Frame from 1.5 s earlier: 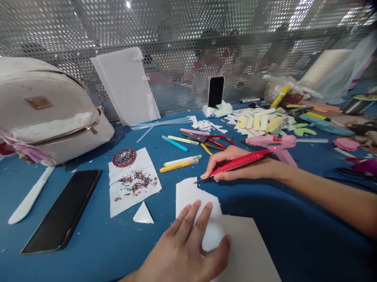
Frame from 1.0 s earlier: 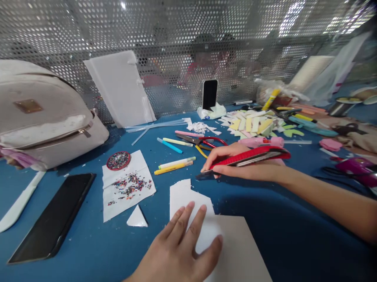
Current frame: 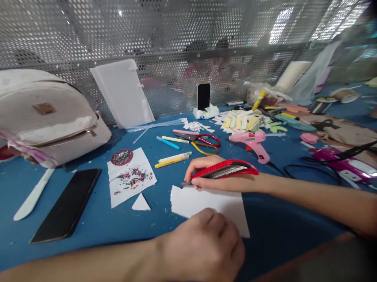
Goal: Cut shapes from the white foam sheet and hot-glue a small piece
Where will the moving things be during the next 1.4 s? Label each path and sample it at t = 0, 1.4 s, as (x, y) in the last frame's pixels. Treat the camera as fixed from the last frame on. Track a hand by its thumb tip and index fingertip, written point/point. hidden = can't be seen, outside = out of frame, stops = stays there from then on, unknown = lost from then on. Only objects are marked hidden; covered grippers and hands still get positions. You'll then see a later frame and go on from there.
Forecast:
red utility knife: (223, 170) (228, 238)
white foam sheet: (213, 204) (212, 180)
left hand: (234, 246)/(232, 237) (163, 222)/(178, 208)
right hand: (193, 183)/(190, 183) (187, 212)/(184, 209)

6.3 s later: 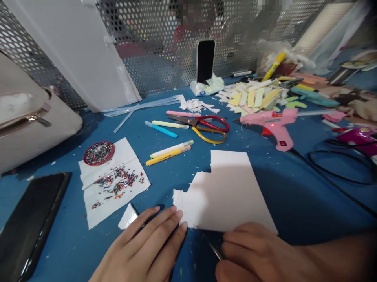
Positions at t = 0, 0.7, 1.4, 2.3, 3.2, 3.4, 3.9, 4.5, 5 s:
red utility knife: (216, 251) (265, 212) (239, 234) (231, 194) (250, 181) (236, 190) (226, 217) (224, 202) (199, 92)
white foam sheet: (225, 196) (224, 207) (242, 212) (253, 245) stops
small angled white foam piece: hidden hidden hidden (170, 209) (158, 229) (159, 228) (162, 227) (170, 232) (172, 229)
left hand: (171, 246)/(187, 229) (188, 230)/(189, 189) (198, 248)/(183, 227) (165, 221)/(154, 192) (166, 234)/(164, 210) (165, 229)/(152, 213) (166, 236)/(160, 209) (166, 232)/(165, 221) (162, 222)/(165, 217)
right hand: (222, 267)/outside (226, 208)/(218, 184) (197, 237)/(193, 208) (183, 221)/(185, 193) (204, 196)/(205, 176) (198, 200)/(197, 181) (194, 217)/(190, 205) (198, 189)/(196, 190) (180, 90)/(180, 87)

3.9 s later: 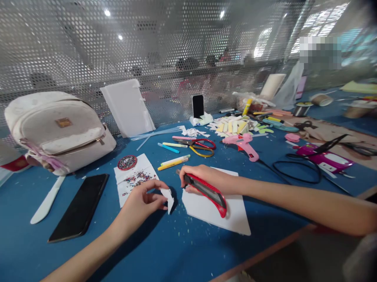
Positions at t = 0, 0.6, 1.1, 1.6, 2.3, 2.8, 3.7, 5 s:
red utility knife: (205, 190) (206, 186) (192, 125) (202, 139) (208, 213) (206, 213) (213, 198) (214, 203)
small angled white foam piece: (168, 198) (173, 205) (174, 207) (173, 206) (174, 204) stops
left hand: (171, 199)/(167, 191) (171, 203)/(170, 199) (168, 202)/(170, 199) (164, 221)/(175, 214) (172, 233)/(178, 213) (171, 230)/(179, 212) (172, 239)/(179, 210) (172, 231)/(179, 209)
right hand: (187, 191)/(185, 185) (191, 179)/(189, 179) (181, 124)/(181, 122) (178, 140)/(176, 151) (189, 209)/(180, 208) (190, 211)/(182, 210) (190, 195)/(182, 194) (191, 201)/(181, 205)

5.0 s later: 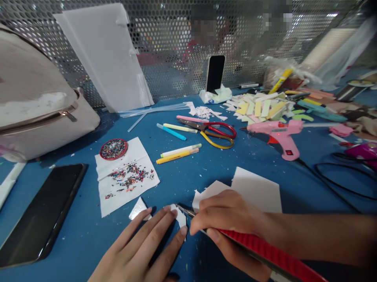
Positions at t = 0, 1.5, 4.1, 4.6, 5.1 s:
red utility knife: (259, 251) (275, 258) (256, 216) stops
small angled white foam piece: (180, 217) (181, 218) (183, 229) stops
left hand: (177, 270)/(186, 230) (172, 263)/(186, 231) unknown
right hand: (211, 234)/(195, 237) (219, 244)/(208, 252) (210, 203)/(200, 215) stops

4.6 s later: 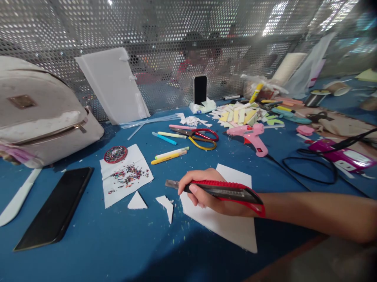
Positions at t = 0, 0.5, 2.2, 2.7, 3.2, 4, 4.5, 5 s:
red utility knife: (221, 192) (223, 193) (232, 200) (224, 203) (223, 201) (221, 207) (233, 210) (233, 215)
small angled white foam piece: (168, 206) (168, 206) (168, 206) (168, 206) (168, 206) (154, 221) hidden hidden
right hand: (188, 186)/(181, 196) (189, 187)/(181, 195) (186, 190)/(179, 184) (184, 189)/(179, 185) (184, 191)/(179, 186) (183, 199)/(175, 192) (185, 198)/(177, 192) (185, 197)/(177, 187)

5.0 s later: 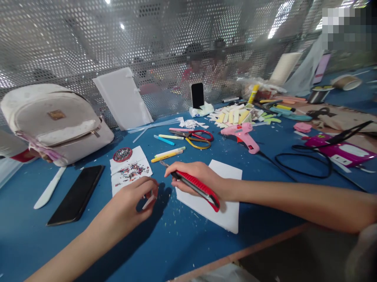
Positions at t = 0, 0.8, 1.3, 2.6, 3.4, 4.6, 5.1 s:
red utility knife: (196, 186) (187, 199) (187, 199) (187, 199) (187, 199) (190, 184) (167, 164)
small angled white foam piece: hidden (154, 183) (151, 186) (148, 177) hidden (157, 195) (157, 195)
right hand: (173, 184)/(168, 177) (149, 186)/(163, 192) (147, 185)/(161, 187) (153, 169)/(165, 173) (167, 195)/(172, 198) (196, 175)/(192, 179) (185, 180)/(182, 174)

